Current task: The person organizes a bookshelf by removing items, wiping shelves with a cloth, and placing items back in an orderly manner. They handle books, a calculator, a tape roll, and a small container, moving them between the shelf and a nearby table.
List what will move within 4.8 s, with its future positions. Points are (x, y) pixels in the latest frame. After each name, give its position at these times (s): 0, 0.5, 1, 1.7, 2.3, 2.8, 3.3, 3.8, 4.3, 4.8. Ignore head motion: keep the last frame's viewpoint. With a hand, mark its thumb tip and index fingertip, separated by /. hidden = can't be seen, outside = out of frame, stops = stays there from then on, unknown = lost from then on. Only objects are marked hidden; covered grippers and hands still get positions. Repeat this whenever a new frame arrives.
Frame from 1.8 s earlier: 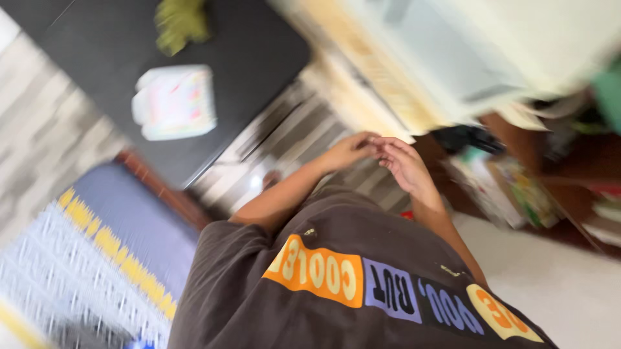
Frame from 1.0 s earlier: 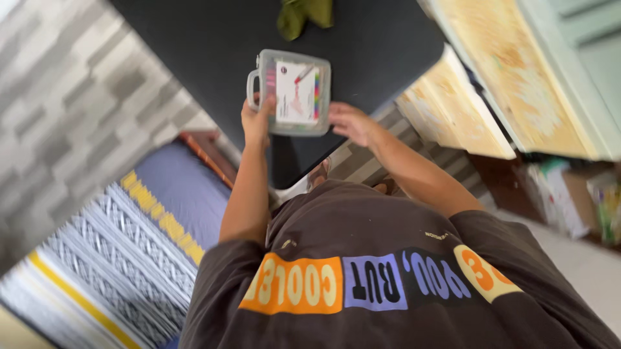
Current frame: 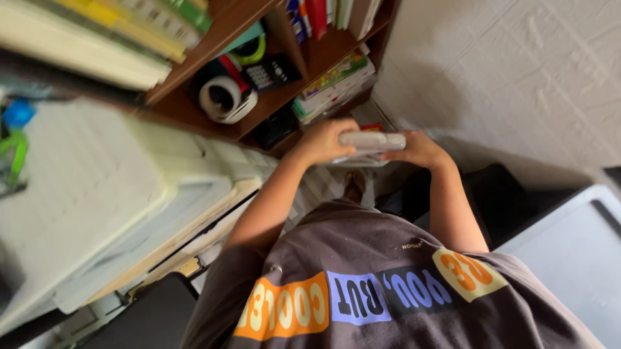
clear plastic marker case: (367, 147) (415, 54) (400, 6) outside outside outside hidden hidden hidden hidden
black scientific calculator: (271, 74) (271, 74) (271, 74) (271, 74) (271, 74) (271, 74) (271, 74) (270, 75) (279, 179) (81, 255)
bunch of red, green and white books: (325, 15) outside (309, 1) (310, 3) (331, 4) stops
left hand: (355, 153)/(358, 135) (347, 16)/outside outside (344, 21)/outside (347, 69)/(350, 30) (345, 85)/(345, 54) (336, 139)/(329, 120) (300, 189)/(292, 176) (274, 210)/(273, 199) (112, 272)/(68, 269)
right hand: (386, 160)/(385, 142) (423, 86)/(431, 78) (408, 43)/(415, 35) (352, 17)/(368, 8) (357, 6)/(382, 8) (356, 14)/(383, 11) (346, 90)/(344, 87) (280, 78)/(275, 85) (298, 173)/(290, 169) (241, 220)/(230, 217)

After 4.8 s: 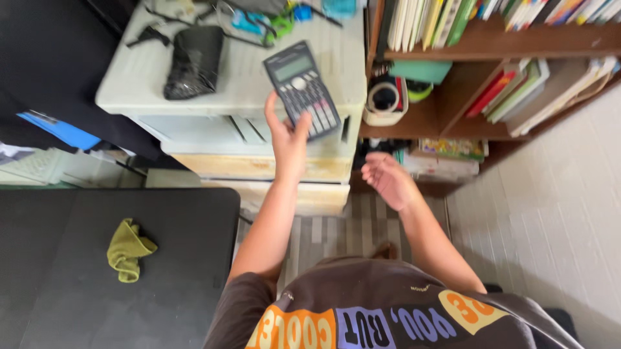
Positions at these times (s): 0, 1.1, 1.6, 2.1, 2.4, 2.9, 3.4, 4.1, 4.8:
black scientific calculator: (302, 91) (284, 72) stops
green alcohol pump bottle: (422, 71) hidden (423, 92) (436, 124) (414, 108) (320, 55) stops
white oval basket: (386, 101) (386, 101) (386, 101) (386, 101) (386, 101) (386, 101) (386, 101) (392, 121) (329, 216)
left hand: (305, 116)/(278, 95) (376, 186)/(376, 176) (380, 184)/(379, 175) (386, 177)/(386, 165) (365, 178)/(366, 169) (342, 190)/(343, 180) (357, 189)/(358, 181) (367, 191)/(366, 183) (319, 238)/(314, 229)
right hand: (381, 163)/(370, 157) (448, 75)/(442, 81) (445, 77)/(439, 81) (453, 148)/(445, 140) (429, 146)/(428, 118) (368, 109)/(381, 91) (403, 125)/(408, 127) (413, 153)/(412, 144) (373, 230)/(359, 217)

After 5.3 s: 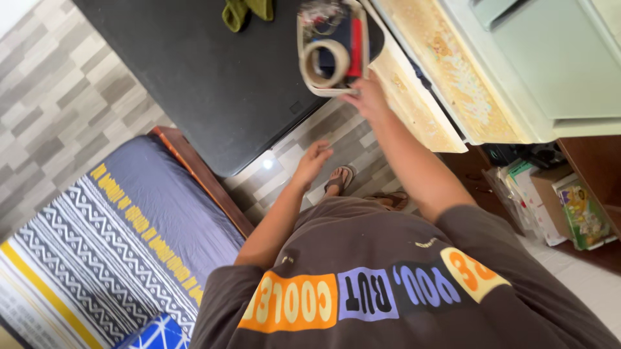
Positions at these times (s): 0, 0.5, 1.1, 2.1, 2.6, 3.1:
white oval basket: (333, 47) (300, 15) stops
round container with lime green lid: hidden hidden hidden (548, 183) (382, 132) (228, 87)
small black cup of clips: hidden hidden hidden (574, 179) (385, 124) (229, 86)
left hand: (331, 151)/(330, 143) (383, 154)/(384, 147) (473, 189)/(471, 181) (494, 189)/(490, 180) (363, 105)/(374, 108) (224, 87)/(213, 81)
right hand: (355, 84)/(358, 63) (420, 138)/(414, 135) (595, 179)/(589, 172) (563, 197)/(560, 198) (407, 130)/(405, 128) (255, 56)/(251, 50)

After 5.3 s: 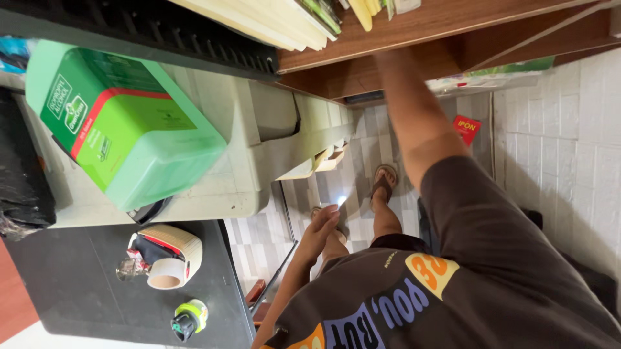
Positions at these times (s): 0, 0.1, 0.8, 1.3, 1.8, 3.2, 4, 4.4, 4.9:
olive green cloth: hidden hidden (416, 56) (410, 44) hidden (206, 273) (115, 314) (107, 310) (127, 265)
white oval basket: (167, 252) (167, 252) (167, 252) (167, 252) (167, 252) (173, 246) (157, 302) (157, 302) (149, 306)
roll of tape: (168, 273) (168, 273) (168, 273) (168, 273) (168, 273) (168, 273) (145, 319) (160, 304) (150, 311)
metal key rings with keys: (130, 266) (130, 266) (130, 266) (130, 266) (130, 266) (130, 266) (130, 266) (143, 287) (128, 252)
left hand: (335, 218)/(336, 207) (337, 218)/(339, 206) (348, 210)/(348, 197) (345, 205)/(345, 193) (342, 211)/(343, 198) (181, 326)/(175, 319) (130, 336)/(125, 337) (149, 312)/(138, 317) (132, 323)/(117, 321)
right hand: (370, 16)/(373, 2) (348, 25)/(347, 13) (426, 82)/(414, 57) (367, 74)/(362, 51) (348, 39)/(342, 15) (198, 260)/(196, 243) (142, 306)/(122, 298) (124, 300)/(122, 297) (116, 247)/(117, 250)

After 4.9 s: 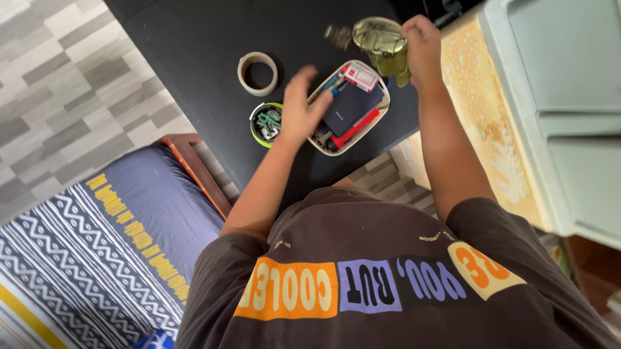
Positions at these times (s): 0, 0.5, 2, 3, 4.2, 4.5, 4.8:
olive green cloth: (392, 58) (357, 56) (315, 90) (339, 123) (416, 94) stops
white oval basket: (348, 108) (346, 104) (356, 121) stops
metal key rings with keys: (372, 35) (338, 32) (345, 37) stops
dark blue power bank: (351, 108) (351, 108) (303, 105) (314, 123) (330, 101) (341, 115) (351, 112)
small red and white box: (360, 77) (360, 77) (360, 77) (360, 77) (378, 94) (384, 89) (385, 95)
left hand: (331, 96)/(314, 67) (348, 135)/(324, 97) (300, 108)/(279, 88) (301, 114)/(301, 105) (326, 111)/(317, 91) (335, 118)/(338, 92) (342, 119)/(341, 92)
right hand: (408, 31)/(403, 34) (362, 28)/(359, 31) (322, 122)/(315, 100) (335, 131)/(330, 113) (380, 102)/(382, 88) (383, 95)/(387, 86) (387, 99)/(392, 89)

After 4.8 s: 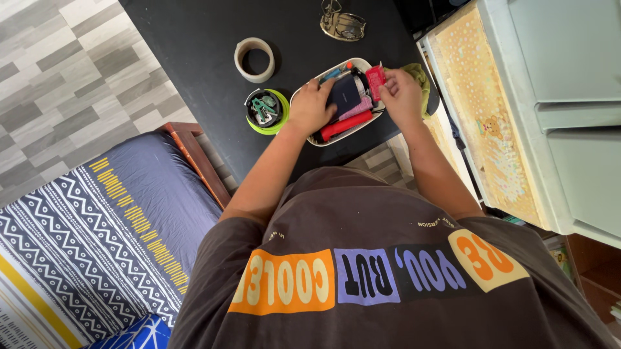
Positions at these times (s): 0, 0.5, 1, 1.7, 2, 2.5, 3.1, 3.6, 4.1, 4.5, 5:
white oval basket: (338, 103) (338, 103) (338, 103) (331, 106) (328, 108) (331, 109) (331, 109) (331, 109) (333, 107) (334, 106) (360, 128)
round container with lime green lid: (267, 112) (267, 112) (267, 112) (267, 112) (267, 112) (263, 113) (299, 69) (361, 101) (365, 107) stops
small black cup of clips: (264, 109) (264, 109) (264, 109) (264, 109) (264, 109) (232, 121) (252, 122) (324, 123) (326, 125) (328, 132) (328, 132)
dark blue power bank: (342, 98) (346, 107) (321, 110) (321, 110) (321, 110) (321, 110) (321, 110) (321, 110) (321, 110) (321, 110) hidden
small red and white box: (376, 81) (379, 84) (360, 87) (363, 88) (362, 90) (361, 94) hidden hidden hidden hidden hidden
left hand: (333, 105)/(332, 78) (338, 99)/(345, 81) (348, 120)/(350, 87) (346, 122)/(354, 91) (281, 124)/(249, 92) (244, 133)/(200, 115) (259, 137)/(217, 116) (325, 145)/(308, 103) (333, 154)/(315, 114) (303, 130)/(280, 117) (334, 135)/(330, 116)
right hand: (379, 86)/(385, 76) (383, 91)/(388, 80) (363, 101)/(368, 90) (366, 97)/(368, 83) (331, 96)/(329, 76) (275, 104)/(269, 90) (317, 64)/(318, 58) (370, 85)/(371, 80) (369, 56)/(371, 51) (365, 58)/(360, 60) (406, 120)/(397, 108)

